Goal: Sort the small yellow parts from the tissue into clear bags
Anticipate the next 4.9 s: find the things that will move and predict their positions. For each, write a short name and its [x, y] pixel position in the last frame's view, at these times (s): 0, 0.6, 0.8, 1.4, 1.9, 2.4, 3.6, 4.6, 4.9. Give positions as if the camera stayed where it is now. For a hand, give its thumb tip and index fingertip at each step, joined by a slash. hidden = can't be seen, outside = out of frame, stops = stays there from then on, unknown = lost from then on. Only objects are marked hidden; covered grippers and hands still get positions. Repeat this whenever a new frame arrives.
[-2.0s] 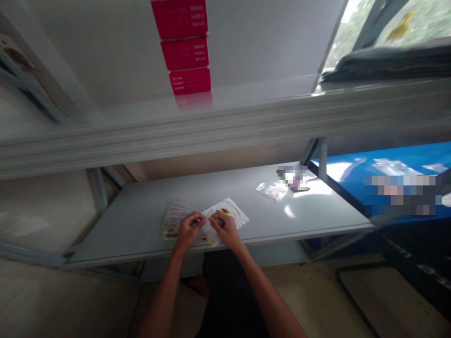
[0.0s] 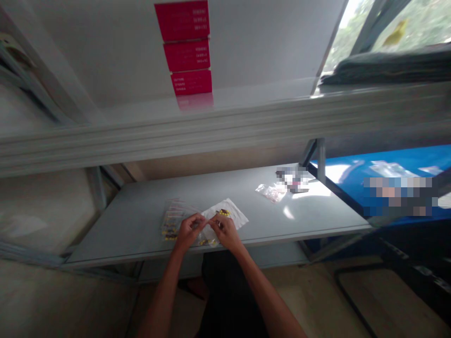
small clear zip bag: [208, 236] [207, 234] [208, 235] [197, 224] [183, 221] hidden hidden hidden hidden
small clear zip bag: hidden hidden hidden hidden [267, 191] [255, 199] [204, 222] stops
left hand: [206, 221]/[206, 223] [205, 221]/[203, 223] [206, 220]/[205, 224] [197, 211]/[199, 208] [176, 211]/[178, 209] [211, 220]/[209, 207] [206, 218]/[206, 211] stops
right hand: [210, 220]/[210, 227] [211, 219]/[212, 227] [208, 222]/[207, 229] [219, 214]/[210, 226] [273, 200]/[269, 193] [257, 202]/[249, 201] [223, 209]/[219, 208] [225, 212]/[220, 210] [225, 212]/[220, 210]

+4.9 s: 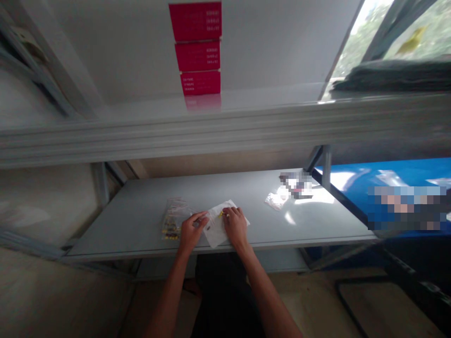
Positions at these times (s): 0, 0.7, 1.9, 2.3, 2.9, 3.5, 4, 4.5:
left hand: [208, 218]/[208, 213] [208, 218]/[207, 213] [210, 220]/[210, 215] [207, 218]/[205, 210] [207, 217]/[206, 210] [207, 217]/[204, 208] [211, 220]/[207, 210] [215, 224]/[212, 213]
right hand: [226, 214]/[221, 212] [223, 218]/[219, 216] [214, 220]/[213, 221] [219, 218]/[216, 208] [223, 214]/[221, 215] [229, 214]/[225, 214] [225, 213]/[223, 214] [214, 219]/[212, 222]

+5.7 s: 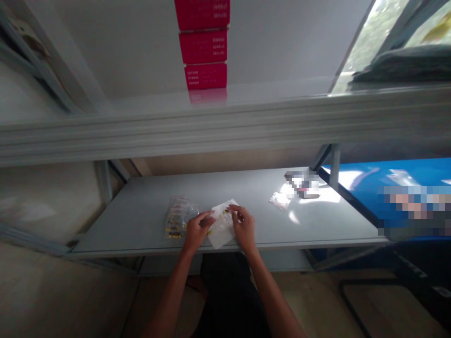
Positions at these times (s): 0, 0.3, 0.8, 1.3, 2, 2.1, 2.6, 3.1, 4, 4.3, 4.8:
small clear zip bag: [210, 223] [209, 224] [211, 223] [212, 226] [217, 229] [218, 231] [216, 233] stops
left hand: [215, 218]/[215, 213] [213, 217]/[211, 211] [216, 219]/[215, 212] [213, 217]/[212, 210] [214, 220]/[214, 225] [213, 221]/[212, 229] [214, 220]/[215, 221] [216, 221]/[215, 224] [212, 219]/[211, 221] [215, 222]/[213, 225] [217, 222]/[215, 224]
right hand: [231, 213]/[226, 209] [234, 214]/[229, 209] [220, 217]/[216, 213] [220, 217]/[218, 218] [225, 216]/[225, 222] [226, 215]/[224, 220] [219, 219]/[218, 224] [217, 222]/[216, 226] [220, 219]/[221, 223] [217, 222]/[219, 228] [218, 221]/[218, 227]

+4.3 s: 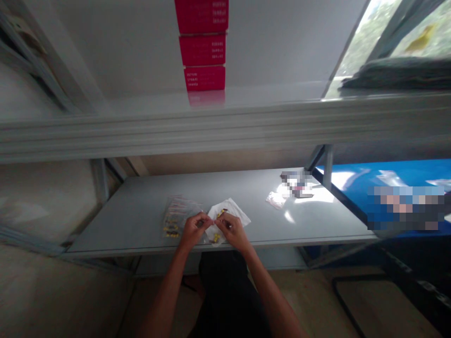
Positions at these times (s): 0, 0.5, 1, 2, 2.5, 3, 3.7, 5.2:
small clear zip bag: [214, 231] [214, 233] [217, 231] [173, 224] hidden hidden hidden hidden
small clear zip bag: [276, 199] [276, 199] [276, 199] [244, 211] [193, 223] [207, 224] stops
left hand: [213, 221]/[211, 224] [214, 221]/[213, 223] [213, 220]/[213, 222] [200, 214]/[202, 204] [201, 216]/[196, 210] [214, 215]/[213, 212] stops
right hand: [215, 221]/[216, 226] [216, 220]/[216, 226] [220, 217]/[218, 226] [250, 207]/[247, 205] [241, 219]/[234, 211] [238, 208]/[233, 208] [233, 209]/[227, 206] [230, 210]/[227, 208]

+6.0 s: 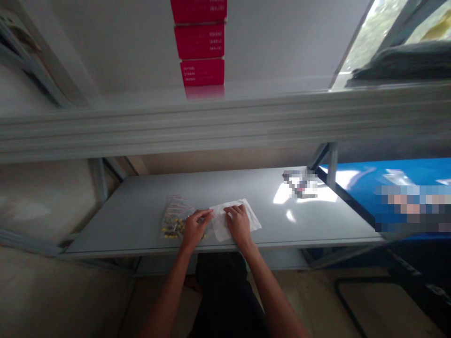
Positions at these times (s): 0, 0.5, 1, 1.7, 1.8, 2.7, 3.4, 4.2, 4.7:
left hand: [212, 214]/[214, 211] [214, 215]/[215, 212] [212, 213]/[213, 212] [213, 215]/[212, 208] [213, 215]/[212, 208] [214, 216]/[214, 219] [214, 217]/[213, 220] [212, 217]/[211, 222] [212, 213]/[215, 211]
right hand: [229, 213]/[221, 210] [226, 214]/[220, 208] [233, 212]/[227, 207] [219, 216]/[217, 211] [221, 216]/[218, 214] [217, 217]/[216, 220] [216, 218]/[215, 223] [215, 218]/[215, 225] [220, 213]/[220, 221]

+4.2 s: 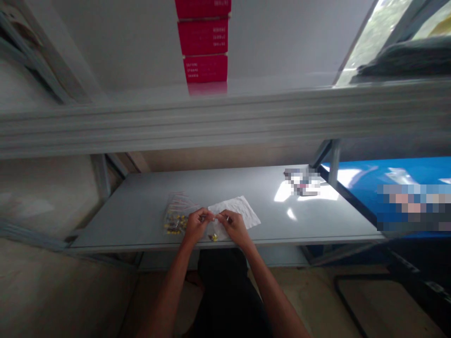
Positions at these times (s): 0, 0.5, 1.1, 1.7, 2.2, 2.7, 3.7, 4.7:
small clear zip bag: [214, 228] [217, 223] [184, 214] hidden hidden hidden hidden hidden
white tissue: [234, 215] [234, 215] [234, 215] [234, 215] [234, 215] [234, 215] [232, 213] [224, 217]
pile of clear bags with yellow parts: [178, 216] [178, 216] [178, 216] [183, 218] [181, 220] [181, 219] [188, 207] [180, 209]
left hand: [214, 214]/[213, 219] [213, 211]/[217, 208] [185, 201]/[182, 194] [182, 212]/[180, 196] [185, 217]/[184, 201] [184, 214]/[185, 203] [196, 215]/[199, 209] [189, 217]/[190, 216]
right hand: [216, 215]/[216, 222] [222, 210]/[221, 219] [221, 213]/[217, 219] [222, 211]/[219, 217] [223, 212]/[219, 218] [222, 212]/[219, 218] [223, 214]/[222, 206] [211, 218]/[208, 216]

